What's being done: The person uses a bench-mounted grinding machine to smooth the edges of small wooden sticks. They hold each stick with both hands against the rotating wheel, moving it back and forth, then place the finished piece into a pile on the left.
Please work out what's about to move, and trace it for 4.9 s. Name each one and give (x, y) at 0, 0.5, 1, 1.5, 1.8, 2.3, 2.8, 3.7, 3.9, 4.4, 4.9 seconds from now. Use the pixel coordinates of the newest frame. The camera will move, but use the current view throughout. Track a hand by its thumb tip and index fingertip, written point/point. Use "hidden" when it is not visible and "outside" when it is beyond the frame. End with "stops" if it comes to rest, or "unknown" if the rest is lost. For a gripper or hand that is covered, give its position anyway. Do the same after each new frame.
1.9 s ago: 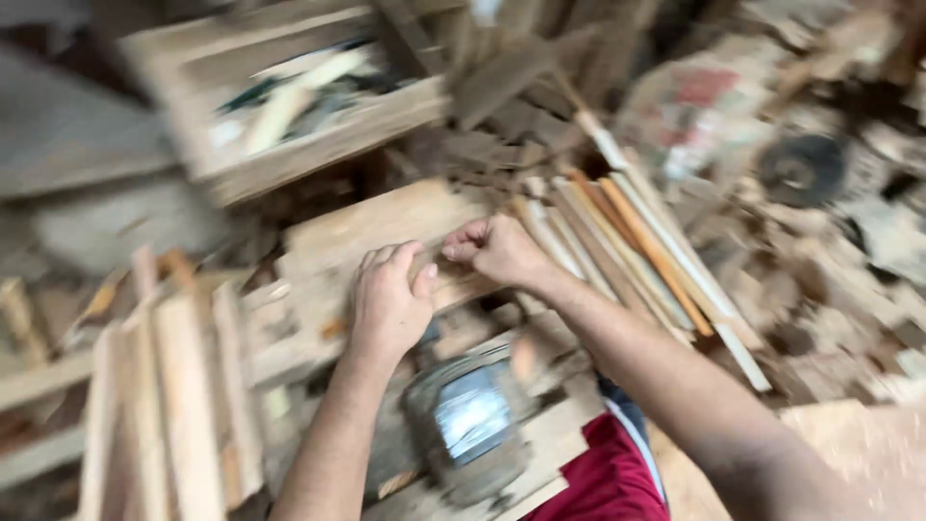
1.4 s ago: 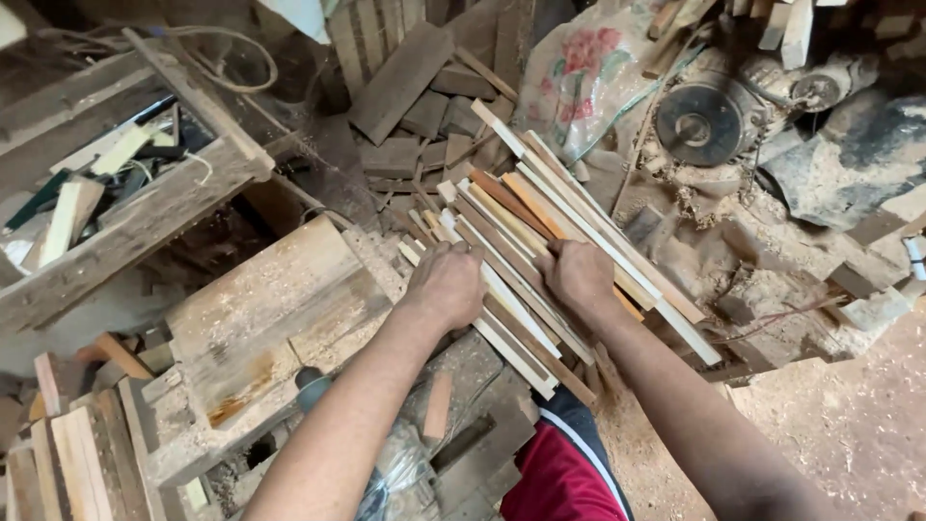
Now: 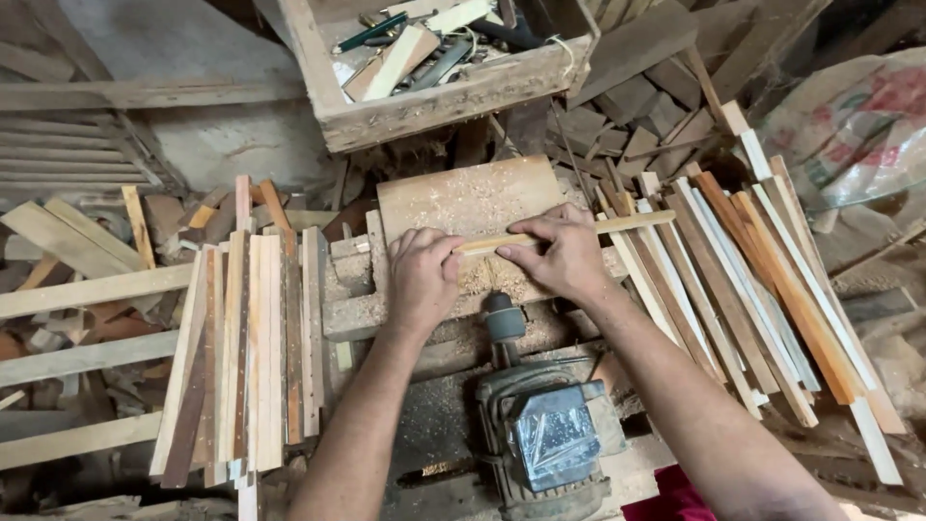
yellowish-tan wooden stick: (550, 234) (567, 240) (572, 238) (573, 241) (572, 242) (573, 246) (551, 238) (555, 247) (556, 247) (540, 239) (537, 246)
left hand: (459, 259)/(462, 246) (469, 264)/(473, 252) (474, 267)/(475, 256) (472, 268)/(476, 258) (472, 270)/(477, 260) (475, 274)/(480, 266) (456, 263)/(457, 251) (463, 272)/(463, 260) (461, 272)/(463, 263) (455, 263)/(459, 251) (453, 268)/(456, 262)
right hand: (506, 253)/(514, 232) (515, 256)/(528, 239) (515, 258)/(529, 243) (518, 262)/(532, 246) (518, 263)/(532, 248) (520, 268)/(534, 252) (519, 253)/(533, 232) (525, 261)/(540, 243) (527, 262)/(541, 244) (506, 254)/(519, 237) (503, 260)/(517, 243)

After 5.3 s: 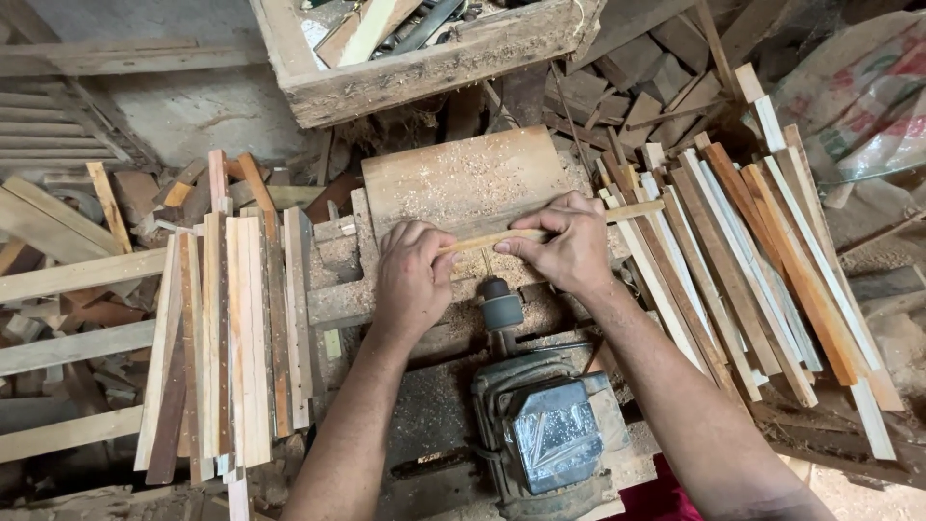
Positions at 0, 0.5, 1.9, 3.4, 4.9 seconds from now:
yellowish-tan wooden stick: (537, 230) (514, 220) (510, 226) (480, 230) (462, 233)
left hand: (448, 252)/(451, 248) (431, 246)/(431, 237) (445, 248)/(451, 244) (446, 245)/(445, 236) (434, 249)/(431, 236)
right hand: (502, 245)/(518, 229) (513, 228)/(527, 205) (513, 232)/(527, 210) (511, 232)/(525, 204) (511, 236)/(521, 215)

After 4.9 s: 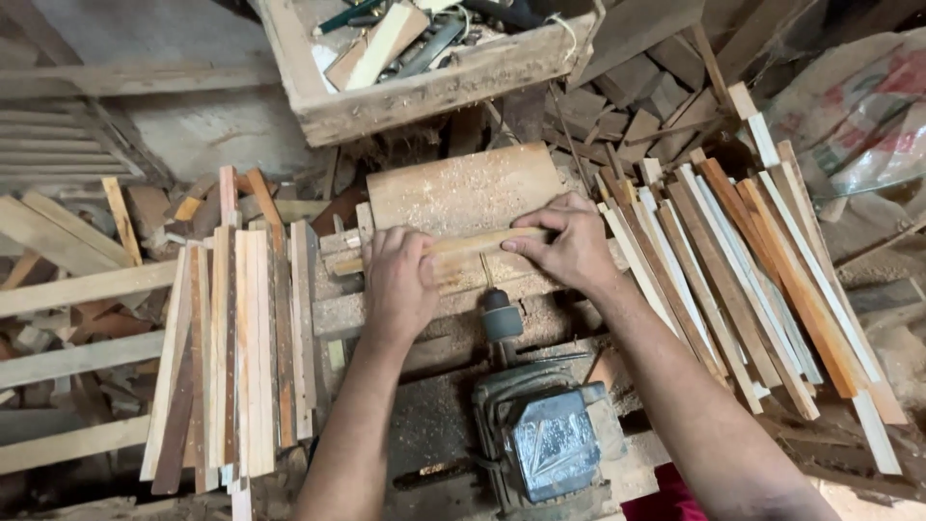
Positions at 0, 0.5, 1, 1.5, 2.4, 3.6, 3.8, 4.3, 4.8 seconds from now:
yellowish-tan wooden stick: (462, 246) (457, 254) (455, 256) (459, 264) (439, 257) (418, 261) (419, 264) (418, 272) (398, 262)
left hand: (434, 261)/(431, 249) (448, 264)/(445, 256) (447, 267)/(448, 259) (450, 274)/(449, 267) (444, 260)/(449, 252) (450, 261)/(451, 252) (450, 262)/(451, 255) (449, 269)/(456, 262) (450, 260)/(451, 248)

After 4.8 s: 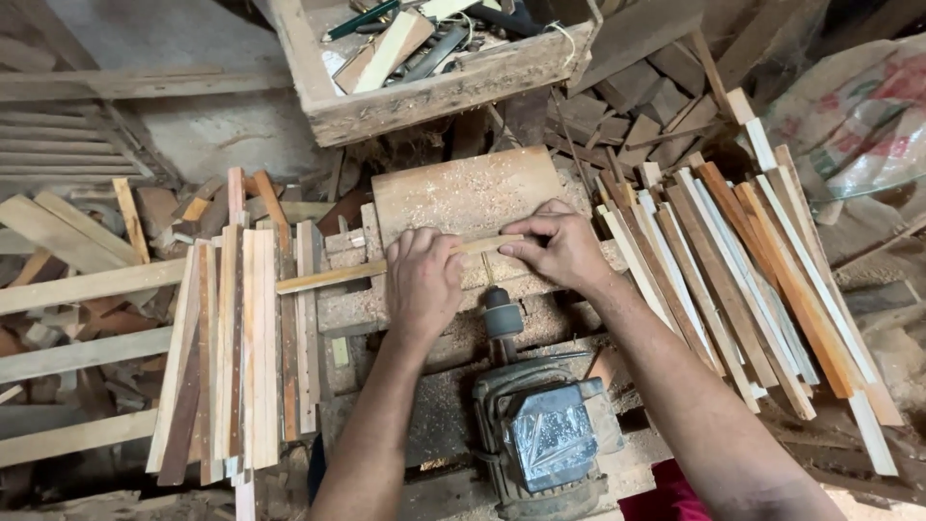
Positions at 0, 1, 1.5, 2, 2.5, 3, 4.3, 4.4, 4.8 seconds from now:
yellowish-tan wooden stick: (404, 262) (402, 278) (380, 271) (379, 275) (380, 281) (333, 274) hidden hidden hidden
orange wooden stick with a pale face: (797, 289) (797, 289) (797, 289) (797, 289) (797, 289) (797, 289) (797, 289) (797, 289) (829, 299)
left hand: (454, 260)/(456, 249) (456, 271)/(456, 263) (452, 262)/(456, 253) (452, 262)/(460, 258) (460, 271)/(461, 263) (320, 290)/(316, 287) (389, 296)/(381, 269) (495, 272)/(486, 243) (726, 301)/(719, 268)
right hand: (504, 251)/(506, 233) (509, 259)/(510, 244) (500, 252)/(500, 237) (499, 259)/(499, 243) (501, 263)/(501, 248) (411, 229)/(425, 231) (383, 283)/(380, 276) (507, 247)/(503, 238) (773, 284)/(776, 274)

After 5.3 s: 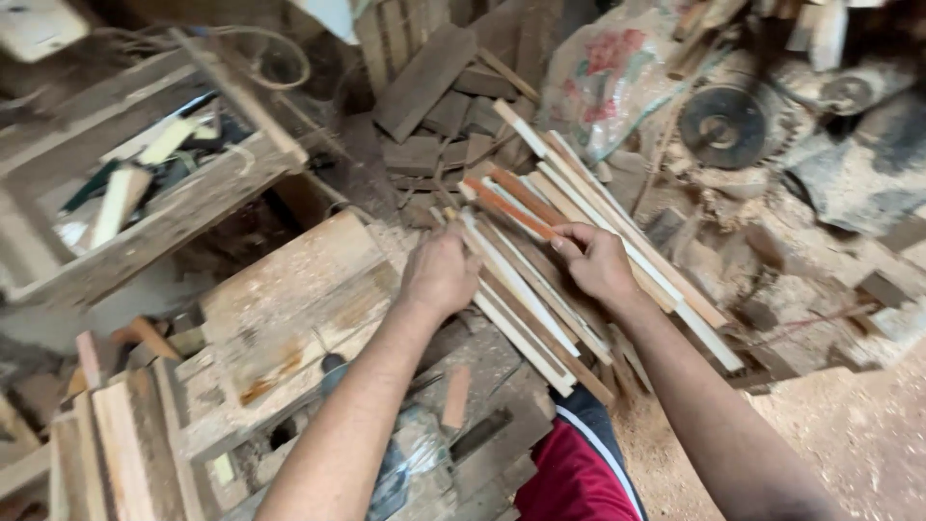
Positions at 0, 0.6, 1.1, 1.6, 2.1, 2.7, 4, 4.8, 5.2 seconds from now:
orange wooden stick with a pale face: (551, 236) (336, 300) (334, 291) (348, 287) (349, 287) (354, 287) (339, 291) (342, 300) (342, 303)
left hand: (481, 259)/(463, 231) (261, 336)/(249, 320) (272, 340)/(269, 330) (281, 342)/(279, 329) (281, 344)/(283, 330) (281, 342)/(288, 333) (272, 348)/(274, 335) (273, 349)/(275, 345) (277, 353)/(284, 347)
right hand: (555, 240)/(552, 230) (343, 298)/(342, 291) (328, 317)/(323, 295) (327, 309)/(331, 298) (323, 318)/(327, 298) (328, 318)/(334, 304) (330, 314)/(332, 295) (325, 322)/(331, 305) (327, 325)/(335, 310)

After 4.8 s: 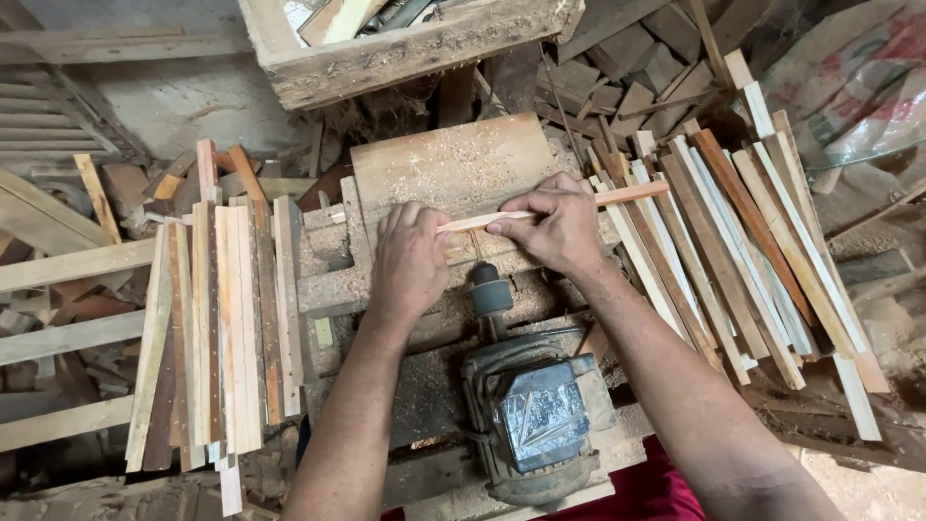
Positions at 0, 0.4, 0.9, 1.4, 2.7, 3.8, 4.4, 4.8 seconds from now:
orange wooden stick with a pale face: (543, 210) (541, 213) (518, 207) (522, 209) (499, 212) (503, 220) (479, 217) (479, 221)

